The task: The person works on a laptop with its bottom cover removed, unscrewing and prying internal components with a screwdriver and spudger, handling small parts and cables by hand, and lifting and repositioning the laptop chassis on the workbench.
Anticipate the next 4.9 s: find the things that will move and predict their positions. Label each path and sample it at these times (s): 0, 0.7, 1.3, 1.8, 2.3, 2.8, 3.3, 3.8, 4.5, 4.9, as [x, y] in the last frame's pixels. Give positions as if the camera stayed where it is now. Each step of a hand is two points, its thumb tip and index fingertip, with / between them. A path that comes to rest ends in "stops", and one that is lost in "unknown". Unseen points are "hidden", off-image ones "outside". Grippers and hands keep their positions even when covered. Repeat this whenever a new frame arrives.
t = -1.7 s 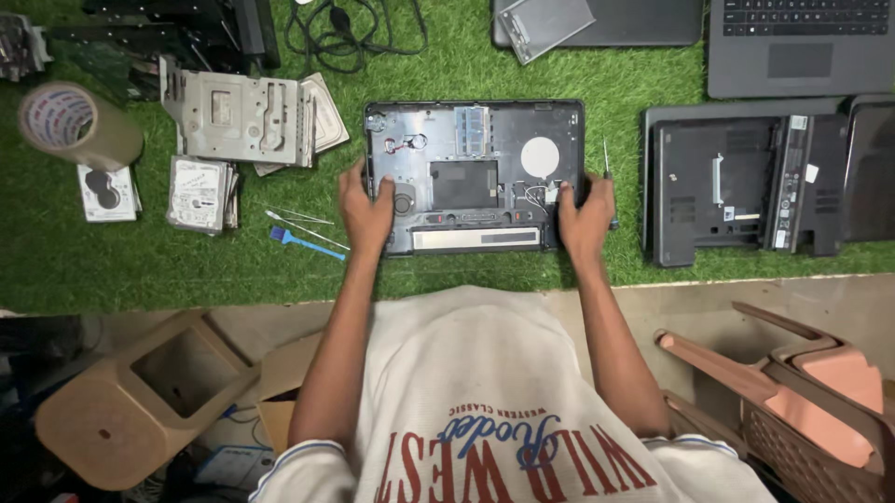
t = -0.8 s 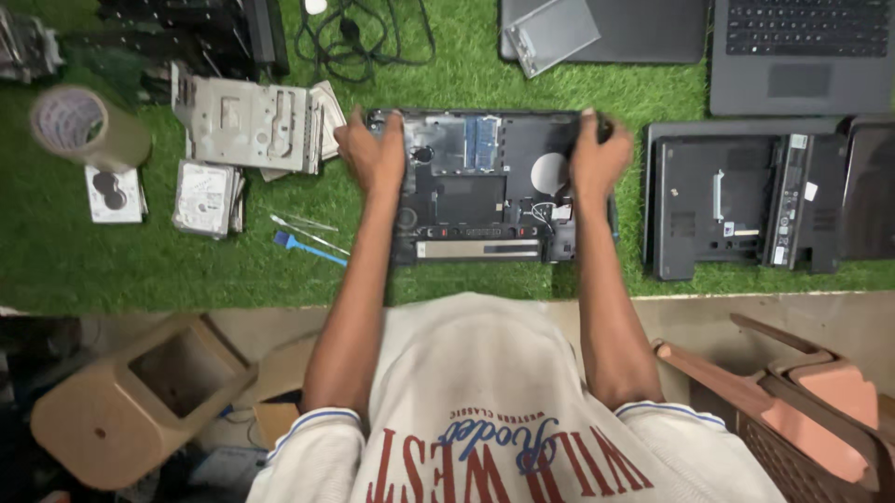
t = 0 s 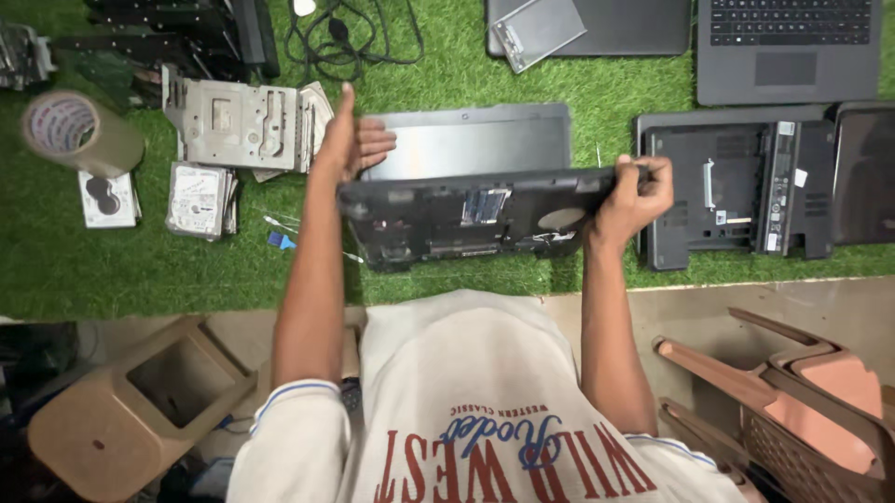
black laptop with bottom cover removed: [473, 203] [475, 211] [475, 210] [475, 195] [473, 185] [473, 182] [468, 180] stops
left hand: [346, 66]/[392, 116] [339, 200]/[361, 208] [339, 193]/[359, 205] [334, 148]/[350, 169] [338, 102]/[345, 145] [340, 93]/[352, 129] [360, 113]/[354, 107] [382, 138]/[345, 112] [454, 236]/[453, 211] [455, 234]/[452, 213]
right hand: [626, 161]/[632, 170] [634, 177]/[638, 188] [635, 169]/[637, 180] [616, 137]/[622, 134] [589, 104]/[603, 88] [583, 101]/[598, 80] [567, 114]/[580, 102] [569, 115]/[573, 106] [594, 225]/[596, 219] [594, 231]/[595, 226]

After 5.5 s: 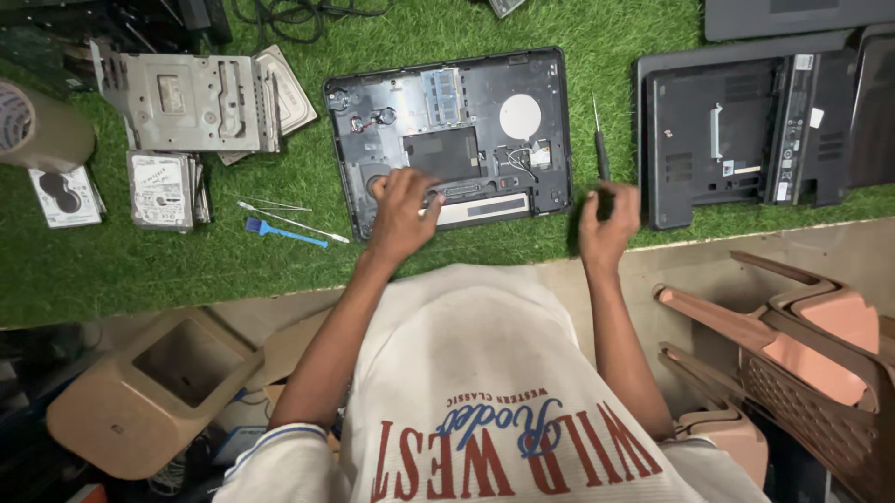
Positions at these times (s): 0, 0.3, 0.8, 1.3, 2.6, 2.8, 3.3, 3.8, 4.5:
black-handled screwdriver: [600, 144] [600, 144] [634, 142] [615, 172] [591, 215] [592, 215] [593, 213] [595, 211] [588, 203]
left hand: [439, 201]/[434, 182] [346, 173]/[348, 166] [320, 196]/[320, 191] stops
right hand: [596, 194]/[604, 184] [590, 170]/[614, 160] [641, 158]/[648, 155] [637, 171]/[644, 175] [610, 212]/[618, 212] [609, 209]/[619, 210] [594, 210]/[612, 202] [595, 210]/[607, 207] [589, 195]/[607, 190]

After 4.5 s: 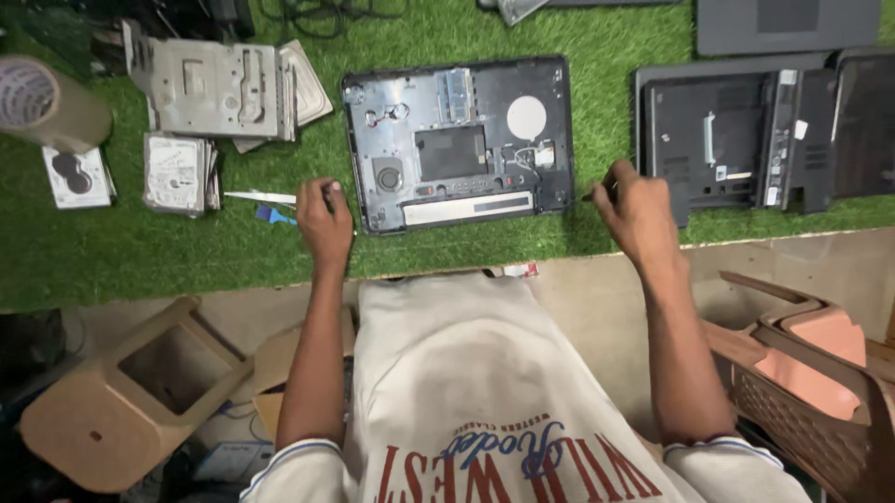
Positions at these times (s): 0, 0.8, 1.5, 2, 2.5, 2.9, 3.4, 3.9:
right hand: [593, 189]/[611, 185] [599, 192]/[613, 190] [604, 189]/[622, 198] [594, 217]/[601, 197] [604, 197]/[616, 196] [593, 214]/[616, 194] [605, 193]/[625, 206] [599, 194]/[616, 202]

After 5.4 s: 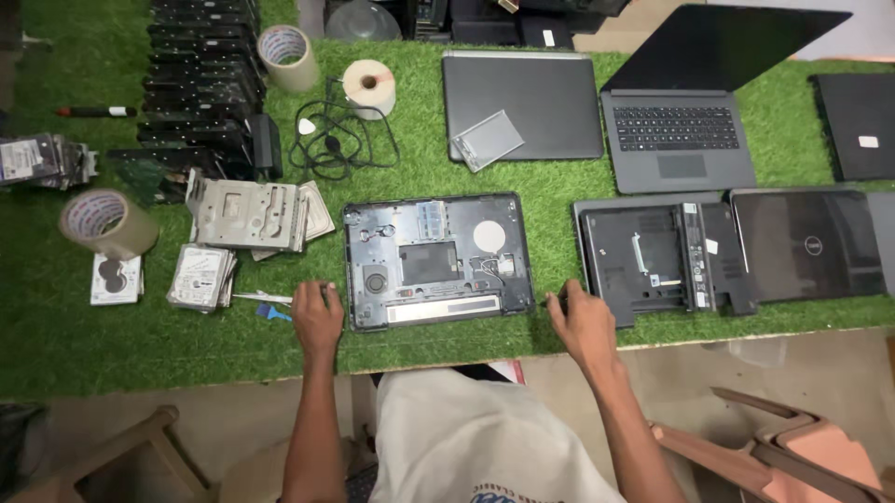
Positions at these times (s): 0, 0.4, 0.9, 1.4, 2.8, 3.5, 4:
left hand: [331, 286]/[326, 287] [332, 285]/[326, 286] [333, 292]/[328, 287] [331, 294]/[326, 288] [334, 286]/[331, 280] [372, 284]/[369, 278] [369, 282]/[365, 277]
right hand: [548, 295]/[567, 299] [550, 294]/[561, 289] [543, 300]/[564, 288] [554, 309]/[549, 291] [555, 311]/[564, 296] stops

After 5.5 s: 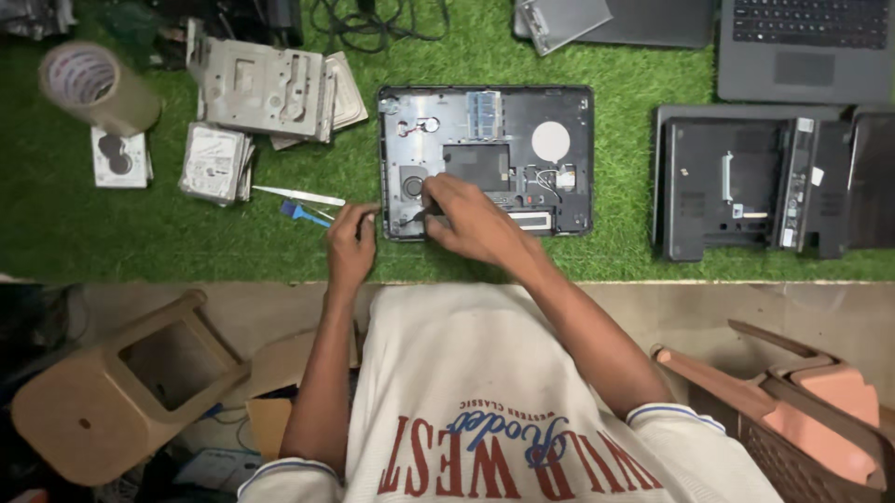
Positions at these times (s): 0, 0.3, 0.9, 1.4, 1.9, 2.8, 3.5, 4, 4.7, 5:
black-handled screwdriver: [424, 212] [415, 215] [394, 208] hidden hidden hidden hidden hidden hidden hidden
left hand: [368, 218]/[374, 207] [369, 216]/[374, 205] [369, 215]/[373, 204] [386, 259]/[390, 245] [391, 249]/[388, 240] [405, 226]/[401, 211] [408, 217]/[402, 201] [402, 213]/[394, 196] [388, 242]/[389, 225] [395, 230]/[382, 228]
right hand: [433, 222]/[432, 201] [423, 226]/[419, 203] [403, 229]/[396, 205] [375, 256]/[365, 234] [392, 254]/[375, 238] [385, 244]/[379, 226] [383, 239]/[374, 220] [387, 242]/[383, 220] stops

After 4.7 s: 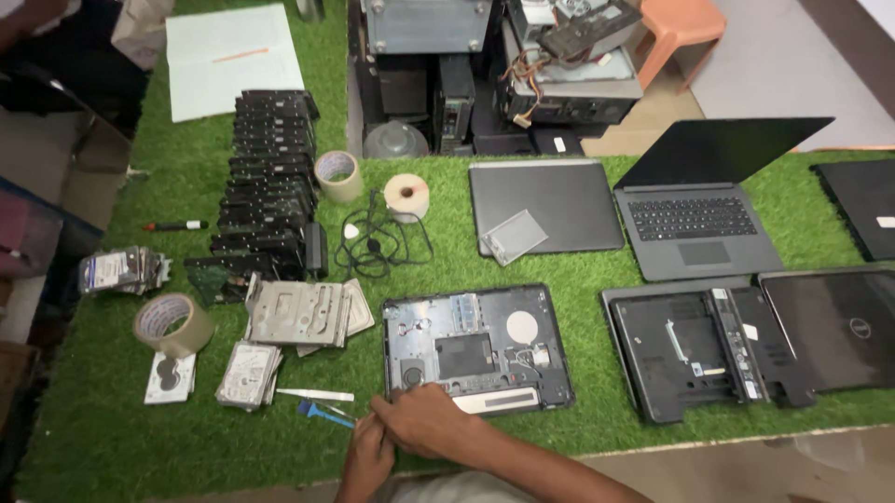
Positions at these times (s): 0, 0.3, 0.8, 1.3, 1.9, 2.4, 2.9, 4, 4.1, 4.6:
left hand: [393, 432]/[393, 415] [398, 419]/[387, 418] [398, 422]/[385, 405] [378, 434]/[362, 405] [377, 433]/[363, 409] [379, 427]/[363, 411] [380, 429]/[364, 413] [403, 392]/[398, 375] [430, 400]/[427, 380] [478, 394]/[472, 378]
right hand: [392, 429]/[389, 409] [393, 429]/[389, 412] [392, 425]/[385, 411] [388, 444]/[380, 422] [395, 450]/[371, 430] [399, 428]/[390, 409] [416, 419]/[403, 404] [593, 391]/[602, 390] [590, 392]/[600, 390] [582, 406]/[587, 401]

